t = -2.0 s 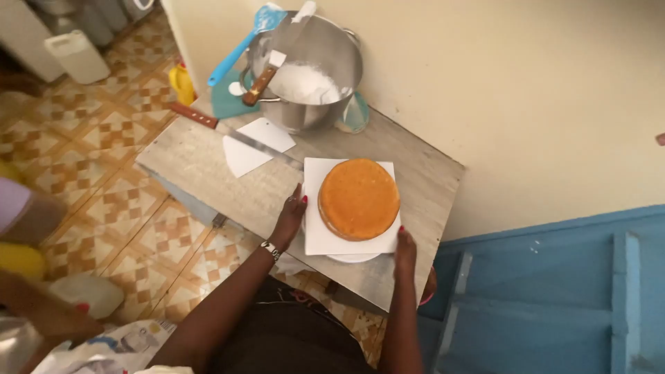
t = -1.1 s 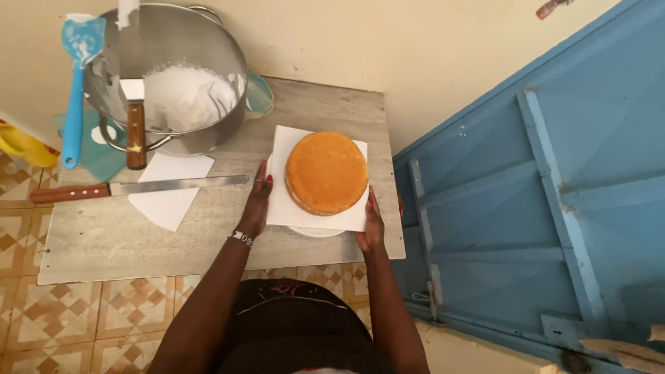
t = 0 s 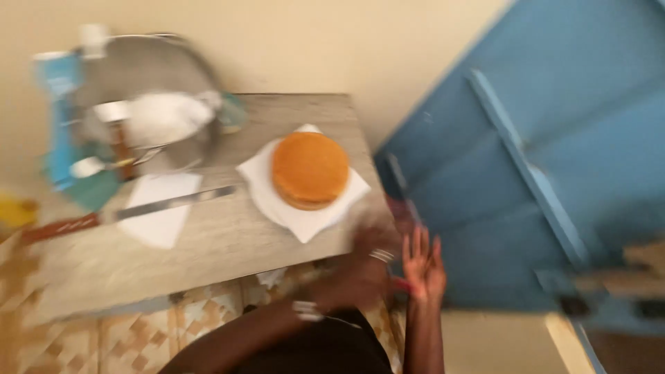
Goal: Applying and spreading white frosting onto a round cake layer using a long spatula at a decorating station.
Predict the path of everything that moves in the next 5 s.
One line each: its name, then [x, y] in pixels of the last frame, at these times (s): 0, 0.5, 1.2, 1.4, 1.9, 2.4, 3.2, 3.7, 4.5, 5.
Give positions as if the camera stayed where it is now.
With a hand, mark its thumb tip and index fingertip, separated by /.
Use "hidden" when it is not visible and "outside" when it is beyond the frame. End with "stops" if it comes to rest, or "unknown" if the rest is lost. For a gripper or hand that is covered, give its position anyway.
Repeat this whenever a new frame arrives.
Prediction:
long metal icing spatula with wooden handle: [109, 107] [109, 107] [109, 107] [109, 107] [109, 107] [109, 107] [109, 107] [109, 107] [119, 110] [250, 85]
left hand: [406, 286]/[406, 239] [426, 237]/[433, 242] [209, 247]/[218, 244] [234, 237]/[238, 237] [231, 237]/[238, 238] [235, 233]/[242, 230] [265, 198]/[260, 178] [262, 199]/[258, 184] [100, 156]/[165, 162] [246, 209]/[257, 225]
right hand: [436, 247]/[440, 240] [375, 184]/[378, 171] [380, 227]/[385, 215] [377, 226]/[382, 215] [374, 231]/[382, 216] [390, 213]/[385, 217] [356, 184]/[353, 169] [356, 177]/[347, 171] [339, 169]/[337, 152] [311, 195]/[280, 178]

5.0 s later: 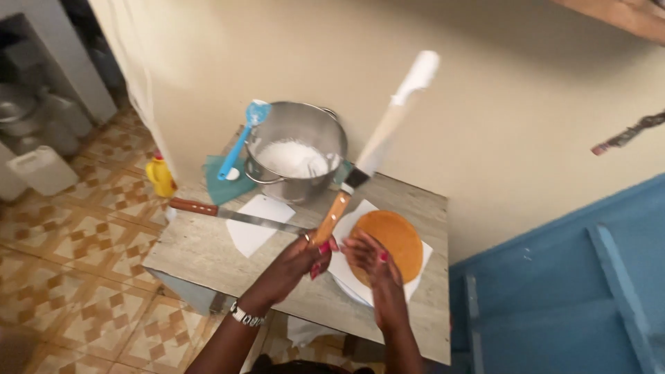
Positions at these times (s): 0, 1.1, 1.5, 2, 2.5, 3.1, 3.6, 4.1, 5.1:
long metal icing spatula with wooden handle: [372, 154] [453, 261] [468, 272] [494, 291] [525, 316] [499, 291] [494, 292] [486, 292] [434, 296]
blue silicone spatula: [241, 140] [241, 140] [241, 140] [241, 140] [262, 125] [273, 169] [290, 153] [300, 153] [372, 265]
left hand: [326, 242]/[327, 260] [156, 295]/[216, 275] [217, 297]/[191, 269] [214, 158]/[196, 155] [243, 143]/[237, 148] [268, 147]/[268, 150] [265, 142]/[266, 150] [267, 153]/[271, 159] [345, 284]/[356, 269]
right hand: [382, 255]/[360, 233] [426, 260]/[419, 257] [432, 271]/[422, 271] [439, 304]/[429, 289] [510, 321]/[511, 314] [515, 286]/[509, 276] unknown

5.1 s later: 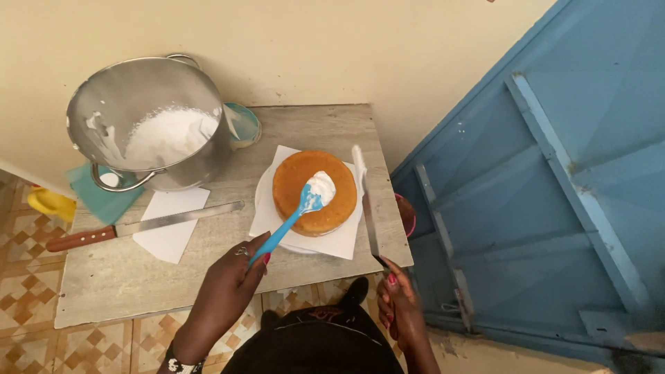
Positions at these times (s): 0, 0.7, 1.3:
long metal icing spatula with wooden handle: [370, 218] [359, 231] [365, 219]
blue silicone spatula: [288, 223] [307, 215] [255, 205]
left hand: [264, 259]/[273, 234] [285, 245]/[294, 217] [222, 250]/[233, 221]

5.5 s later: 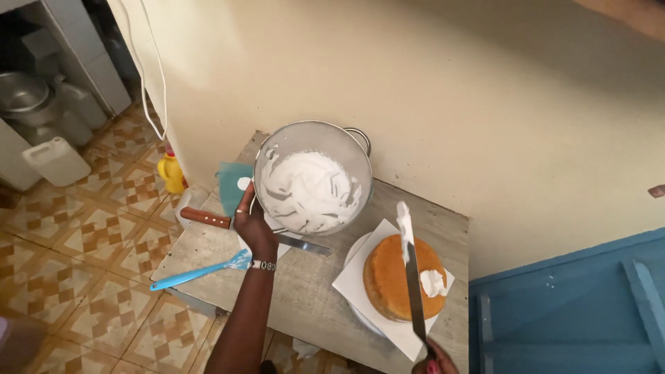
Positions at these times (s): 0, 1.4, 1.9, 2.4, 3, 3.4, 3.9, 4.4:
round cake on white square board and turntable: [403, 279] [403, 279] [403, 279] [403, 279] [403, 279] [412, 277] [412, 274] [416, 272]
long metal icing spatula with wooden handle: [415, 286] [318, 233] [286, 222] [386, 250] [469, 369] [456, 367] [454, 328] [452, 330]
large steel pot of frosting: [313, 179] [314, 196] [312, 192] [299, 166] [295, 180] stops
left hand: [251, 196]/[250, 184] [241, 215]/[242, 203] [247, 214]/[245, 200] [244, 190]/[246, 171] [384, 273]/[375, 242] [381, 293]/[362, 263] [391, 309]/[363, 285] [408, 319]/[392, 311]
right hand: [431, 352]/[423, 335] [331, 239]/[343, 249] [301, 252]/[301, 230] [403, 313]/[397, 287] outside outside outside/[456, 369] outside/[453, 369]

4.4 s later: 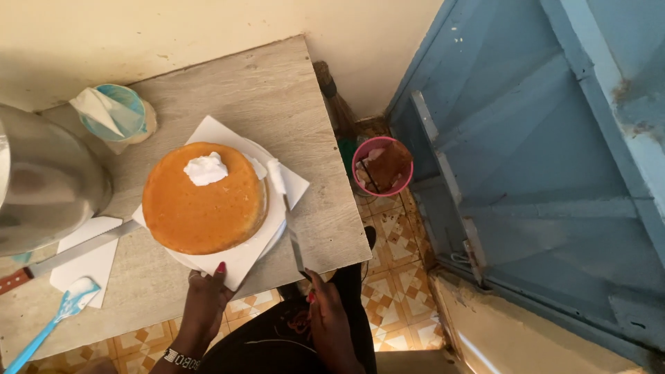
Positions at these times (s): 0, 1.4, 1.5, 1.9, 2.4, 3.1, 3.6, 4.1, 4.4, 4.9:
long metal icing spatula with wooden handle: [292, 229] [285, 215] [283, 215] [296, 214] [294, 213] [273, 247] [270, 272] [308, 238] [304, 231] [288, 220]
left hand: [221, 263]/[214, 257] [188, 260]/[176, 255] [182, 259]/[173, 250] [165, 248]/[159, 234] [161, 246]/[163, 231] [154, 242]/[154, 227] [141, 243]/[139, 228] [146, 238]/[142, 221] [154, 237]/[150, 221] [155, 228]/[151, 221]
right hand: [316, 299]/[307, 270] [322, 283]/[308, 254] [325, 285]/[310, 257] [339, 284]/[321, 254] [330, 283]/[315, 256] [342, 308]/[318, 281] [311, 320]/[307, 294] [343, 303]/[346, 275] [345, 298]/[337, 270] [329, 294]/[316, 262]

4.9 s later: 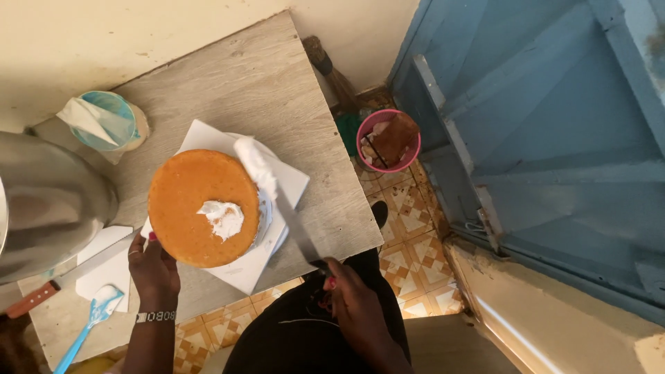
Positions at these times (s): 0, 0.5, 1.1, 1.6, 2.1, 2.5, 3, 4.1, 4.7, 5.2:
long metal icing spatula with wooden handle: [289, 216] [298, 225] [267, 222] [293, 222] [297, 210] [296, 211] [280, 198] [290, 201] [286, 192] [268, 203]
left hand: [159, 234]/[154, 229] [199, 266]/[200, 255] [213, 265]/[216, 254] [221, 264]/[229, 252] [227, 267]/[232, 257] [218, 264]/[225, 253] [216, 264]/[214, 260] [207, 271]/[211, 258] [177, 271]/[198, 265] [192, 271]/[199, 265]
right hand: [338, 288]/[322, 257] [336, 292]/[325, 265] [325, 296]/[306, 270] [331, 297]/[317, 264] [334, 287]/[322, 255] [337, 271]/[324, 247] [332, 271]/[314, 242] [331, 263]/[319, 239] [334, 257]/[316, 234] [320, 263]/[305, 239]

